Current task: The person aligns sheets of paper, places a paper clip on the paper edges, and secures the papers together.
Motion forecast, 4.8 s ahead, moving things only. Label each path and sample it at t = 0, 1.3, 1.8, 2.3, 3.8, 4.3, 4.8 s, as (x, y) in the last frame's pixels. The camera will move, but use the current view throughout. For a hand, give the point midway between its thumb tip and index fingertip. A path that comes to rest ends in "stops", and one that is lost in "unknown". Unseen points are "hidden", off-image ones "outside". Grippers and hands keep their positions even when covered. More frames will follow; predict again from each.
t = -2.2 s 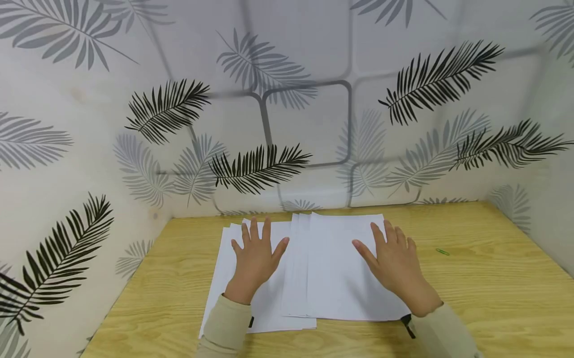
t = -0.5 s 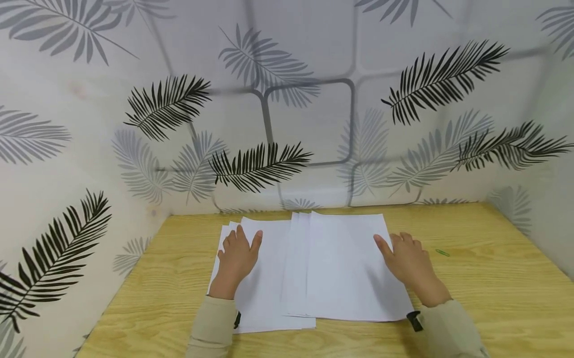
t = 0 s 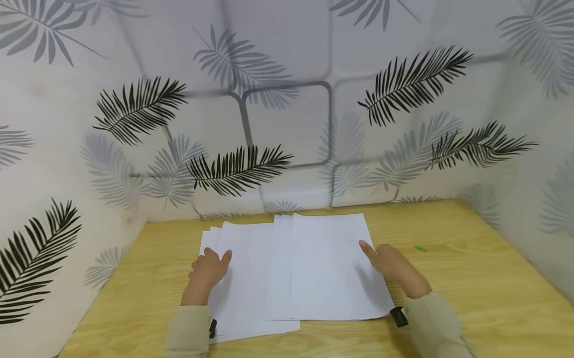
left hand: (226, 247) (219, 260) (216, 259) (218, 258) (233, 253) (234, 252) (238, 252)
right hand: (363, 250) (366, 251) (367, 252) (368, 255) (357, 253) (352, 249) (349, 250)

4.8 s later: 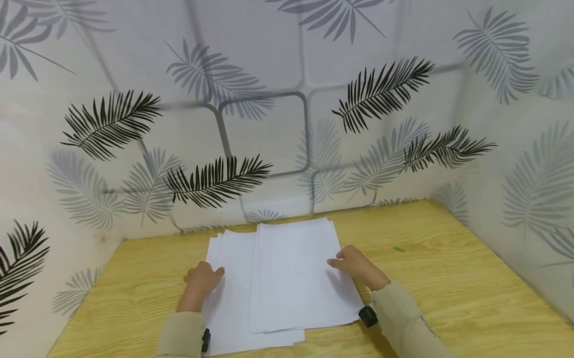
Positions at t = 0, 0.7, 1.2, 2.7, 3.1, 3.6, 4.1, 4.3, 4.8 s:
stack of white paper sheets: (281, 280) (283, 279) (286, 278) (291, 276) (294, 276) (298, 275) (303, 268) (304, 267) (304, 248)
left hand: (221, 263) (229, 260) (236, 253) (253, 252) (264, 252) (273, 248) (280, 244) (280, 244) (273, 235)
right hand: (332, 254) (327, 255) (325, 255) (321, 258) (324, 258) (326, 257) (329, 256) (332, 255) (329, 237)

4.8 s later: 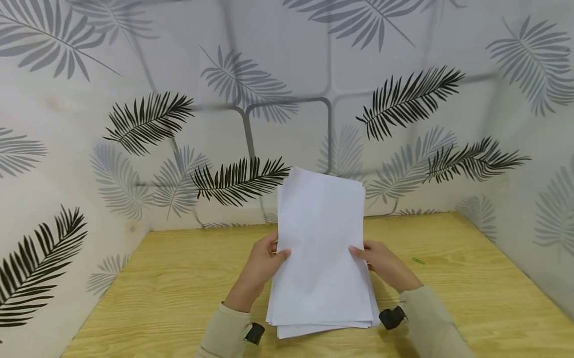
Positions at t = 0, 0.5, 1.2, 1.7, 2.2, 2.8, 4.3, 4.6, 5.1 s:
stack of white paper sheets: (321, 252) (324, 224) (317, 232) (318, 234) (318, 235) (317, 233) (318, 237) stops
left hand: (292, 236) (286, 223) (276, 226) (278, 229) (278, 231) (276, 228) (280, 230) (280, 221) (277, 204)
right hand: (346, 242) (351, 221) (345, 228) (347, 230) (346, 231) (345, 230) (341, 238) (345, 224) (348, 207)

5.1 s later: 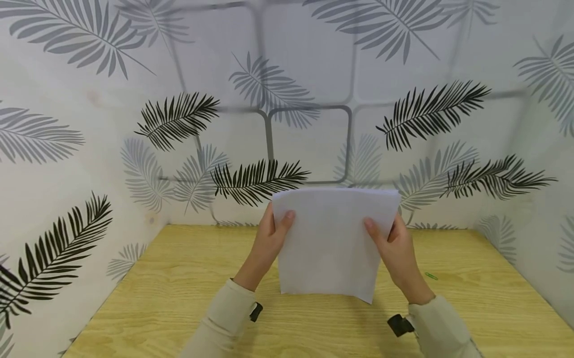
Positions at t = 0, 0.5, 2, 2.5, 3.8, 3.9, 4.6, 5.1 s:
stack of white paper sheets: (331, 245) (332, 244) (332, 243) (332, 244) (339, 247) (339, 248) (342, 249) (343, 252)
left hand: (293, 205) (291, 204) (291, 210) (292, 211) (285, 218) (285, 219) (293, 230) (293, 229)
right hand: (364, 213) (369, 209) (363, 224) (364, 226) (372, 224) stops

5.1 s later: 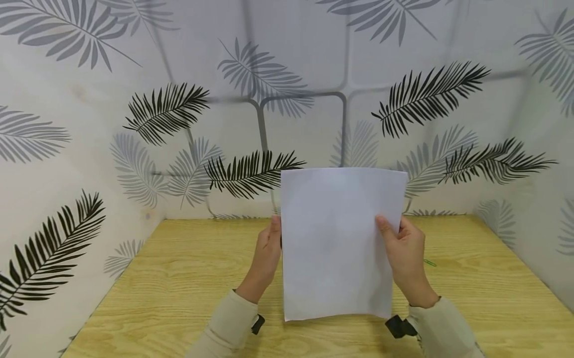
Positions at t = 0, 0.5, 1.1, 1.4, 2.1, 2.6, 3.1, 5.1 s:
right hand: (371, 212) (369, 213) (363, 217) (365, 219) (394, 213) (418, 215) (419, 228) unknown

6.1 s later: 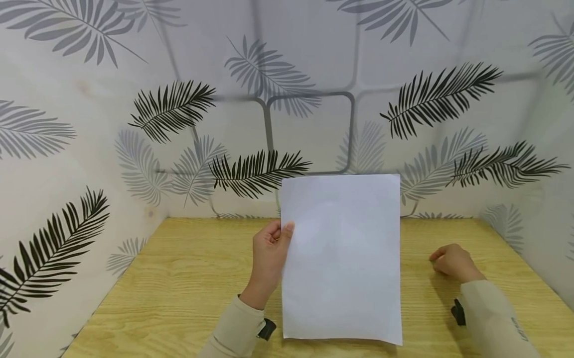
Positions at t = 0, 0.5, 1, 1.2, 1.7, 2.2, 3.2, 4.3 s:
stack of white paper sheets: (341, 256) (343, 257) (343, 258) (344, 258) (346, 261) (348, 263) (349, 266) (353, 268)
green paper clip: (434, 257) (434, 249) (434, 240) (431, 237) (426, 227) (423, 217) (414, 219) (435, 190)
left hand: (296, 222) (298, 223) (298, 223) (298, 223) (301, 224) (303, 225) (305, 226) (309, 229)

